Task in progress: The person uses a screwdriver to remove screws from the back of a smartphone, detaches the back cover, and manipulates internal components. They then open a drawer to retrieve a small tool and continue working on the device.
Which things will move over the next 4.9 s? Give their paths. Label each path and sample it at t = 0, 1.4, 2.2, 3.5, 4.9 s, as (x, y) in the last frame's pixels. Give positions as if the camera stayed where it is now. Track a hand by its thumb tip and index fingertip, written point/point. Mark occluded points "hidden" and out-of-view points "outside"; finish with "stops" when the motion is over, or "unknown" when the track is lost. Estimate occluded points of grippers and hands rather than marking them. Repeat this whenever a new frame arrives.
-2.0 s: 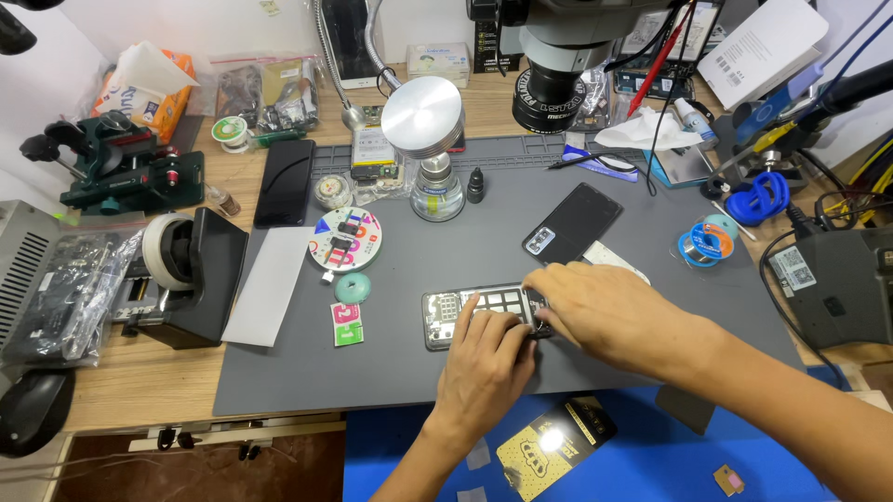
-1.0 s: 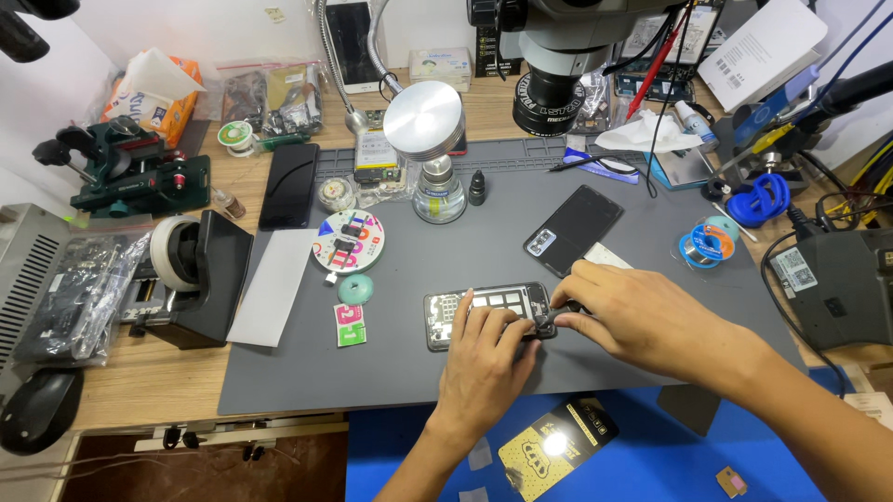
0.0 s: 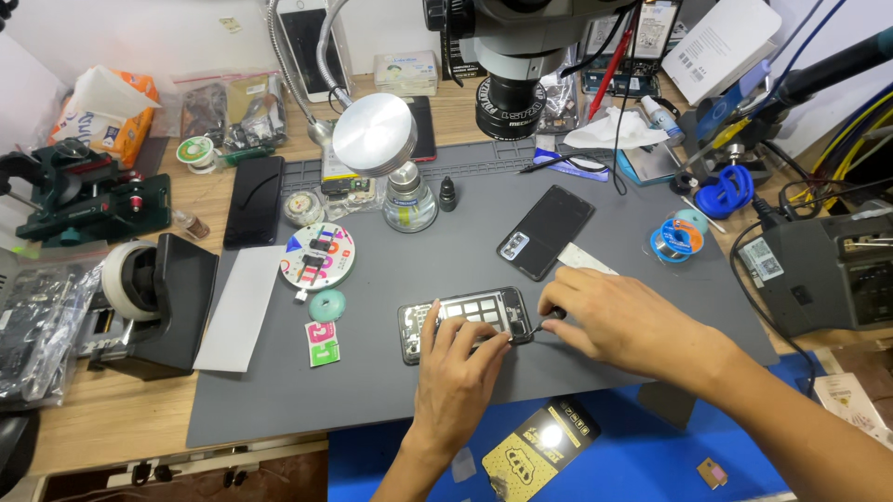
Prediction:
precision screwdriver: (553, 317) (575, 327) hidden (552, 324) (603, 282)
left hand: (504, 342)/(505, 336) (511, 343)/(510, 338) (512, 332)/(513, 332) (518, 334)/(517, 328) (528, 247)/(521, 243)
right hand: (548, 330)/(552, 317) (568, 337)/(565, 322) (520, 321)/(546, 325) (547, 352)/(538, 299) (608, 280)/(598, 276)

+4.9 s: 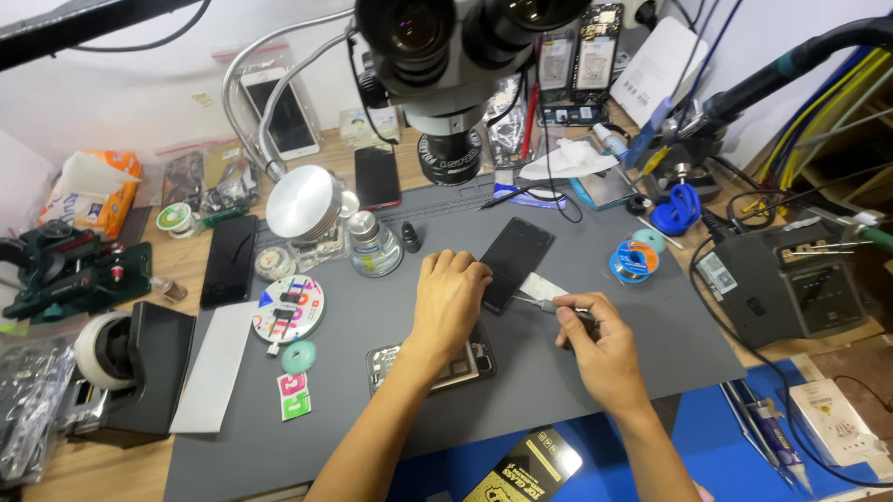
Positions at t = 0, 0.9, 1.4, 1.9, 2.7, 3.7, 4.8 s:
precision screwdriver: (561, 310) (548, 309) (522, 329) (513, 319) hidden (510, 306) (514, 327)
left hand: (491, 280)/(484, 277) (428, 350)/(432, 331) (452, 367)/(447, 368) (448, 367)/(445, 369) (444, 371)/(436, 379) (443, 364)/(438, 361) (419, 359)/(429, 341)
right hand: (565, 308)/(557, 304) (558, 313)/(545, 299) (517, 335)/(516, 325) (510, 325)/(512, 319) unknown

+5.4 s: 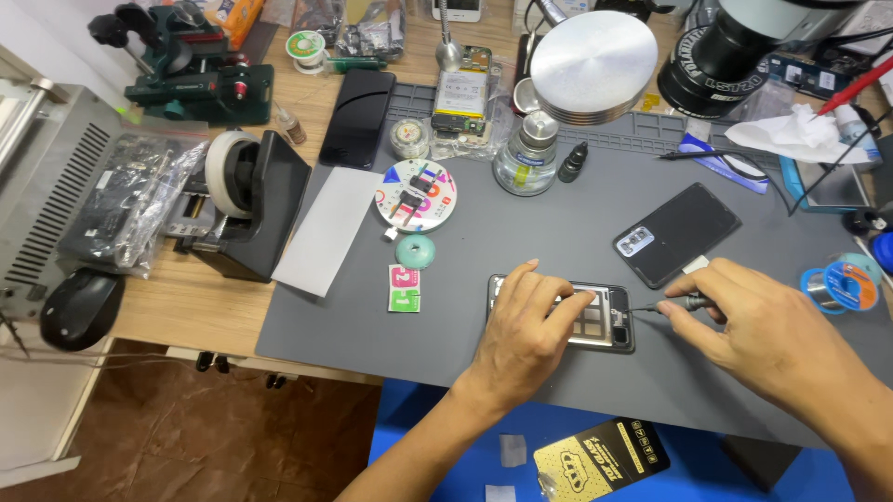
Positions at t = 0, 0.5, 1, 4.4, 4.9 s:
precision screwdriver: (679, 304) (676, 295) (674, 288) (698, 312) (691, 321)
left hand: (567, 299)/(586, 293) (598, 314)/(573, 317) (608, 323)/(570, 324) (591, 312)/(568, 312) (589, 307)/(574, 313)

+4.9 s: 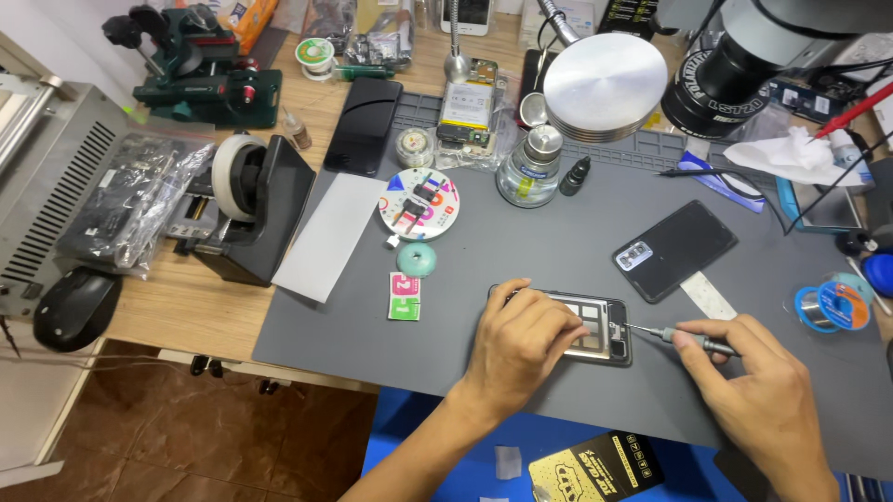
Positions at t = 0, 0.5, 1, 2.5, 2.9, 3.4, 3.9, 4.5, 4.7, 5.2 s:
precision screwdriver: (684, 339) (684, 336) (648, 319) (740, 306) (754, 309) (697, 326) (686, 353) (682, 350) (673, 346) (635, 337)
left hand: (585, 323)/(570, 328) (583, 320)/(564, 331) (585, 324)/(569, 334) (621, 298)/(635, 300) (658, 271)/(657, 263) (629, 334)/(629, 333) (618, 358)/(618, 354) stops
right hand: (682, 342)/(678, 334) (683, 343)/(679, 332) (652, 335)/(633, 298) (751, 306)/(742, 293) (764, 301)/(758, 292) (703, 330)/(697, 317) (692, 345)/(689, 354) (687, 346)/(688, 351) (665, 352)/(672, 347) (690, 349)/(637, 337)

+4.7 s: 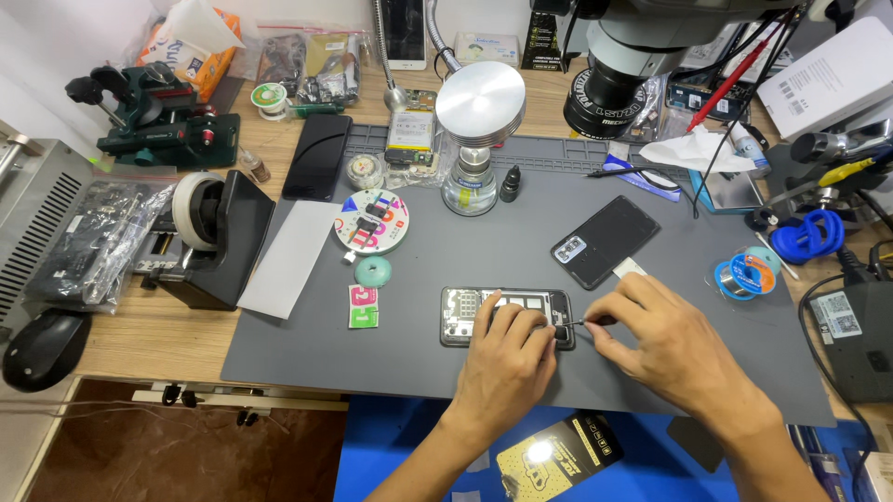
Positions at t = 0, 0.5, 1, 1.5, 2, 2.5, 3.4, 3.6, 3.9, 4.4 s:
opened smartphone: (507, 318) (509, 319) (508, 319) (509, 317) (508, 317) (500, 321) (525, 302) (499, 278) (507, 329) (517, 334)
precision screwdriver: (600, 321) (571, 319) (585, 315) (622, 300) (620, 325) (672, 297) (681, 305) (687, 301) (679, 299) (656, 305)
left hand: (552, 337)/(550, 333) (553, 338)/(553, 335) (554, 338)/(553, 333) (556, 334)/(558, 314) (557, 327)/(551, 332) (595, 269)/(597, 265) (541, 295)/(531, 261) (478, 269)/(456, 214) (485, 322)/(470, 289) (507, 364)/(472, 294)
right hand: (594, 327)/(599, 322) (619, 323)/(572, 318) (592, 340)/(562, 290) (618, 311)/(617, 300) (618, 325)/(614, 321) (670, 291)/(675, 289) (679, 294)/(680, 293) (685, 293)/(687, 289) (685, 297)/(682, 289) (659, 304)/(656, 299)

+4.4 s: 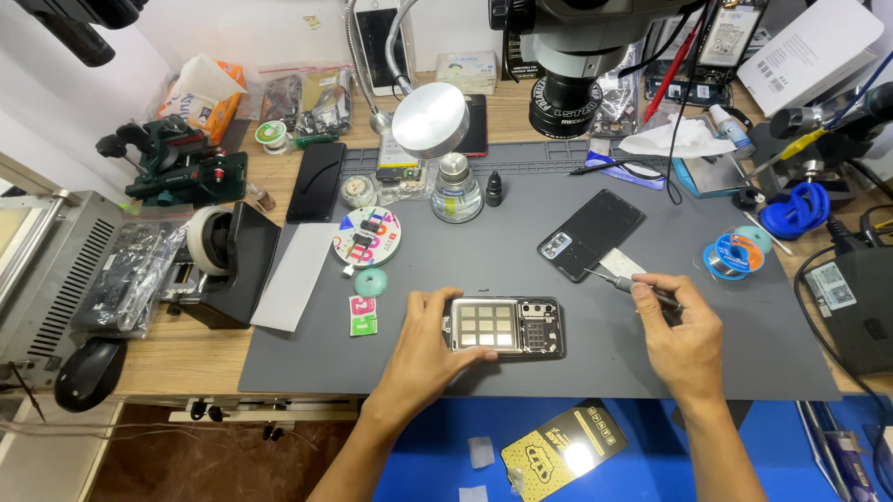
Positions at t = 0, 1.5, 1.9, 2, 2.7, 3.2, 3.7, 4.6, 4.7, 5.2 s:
precision screwdriver: (636, 289) hidden (531, 340) (529, 338) (545, 332) (589, 331) (569, 336) (567, 327) (568, 328) hidden
left hand: (497, 357)/(461, 294) (508, 349)/(507, 342) (508, 350)/(507, 338) (509, 349)/(505, 346) stops
right hand: (639, 287)/(636, 283) (539, 326)/(544, 332) (534, 355)/(518, 318) (552, 335)/(505, 322) (549, 347)/(541, 331) (577, 338)/(577, 335) (561, 351)/(566, 341) (559, 337)/(584, 338) (559, 337)/(584, 338) (550, 333)/(583, 338)

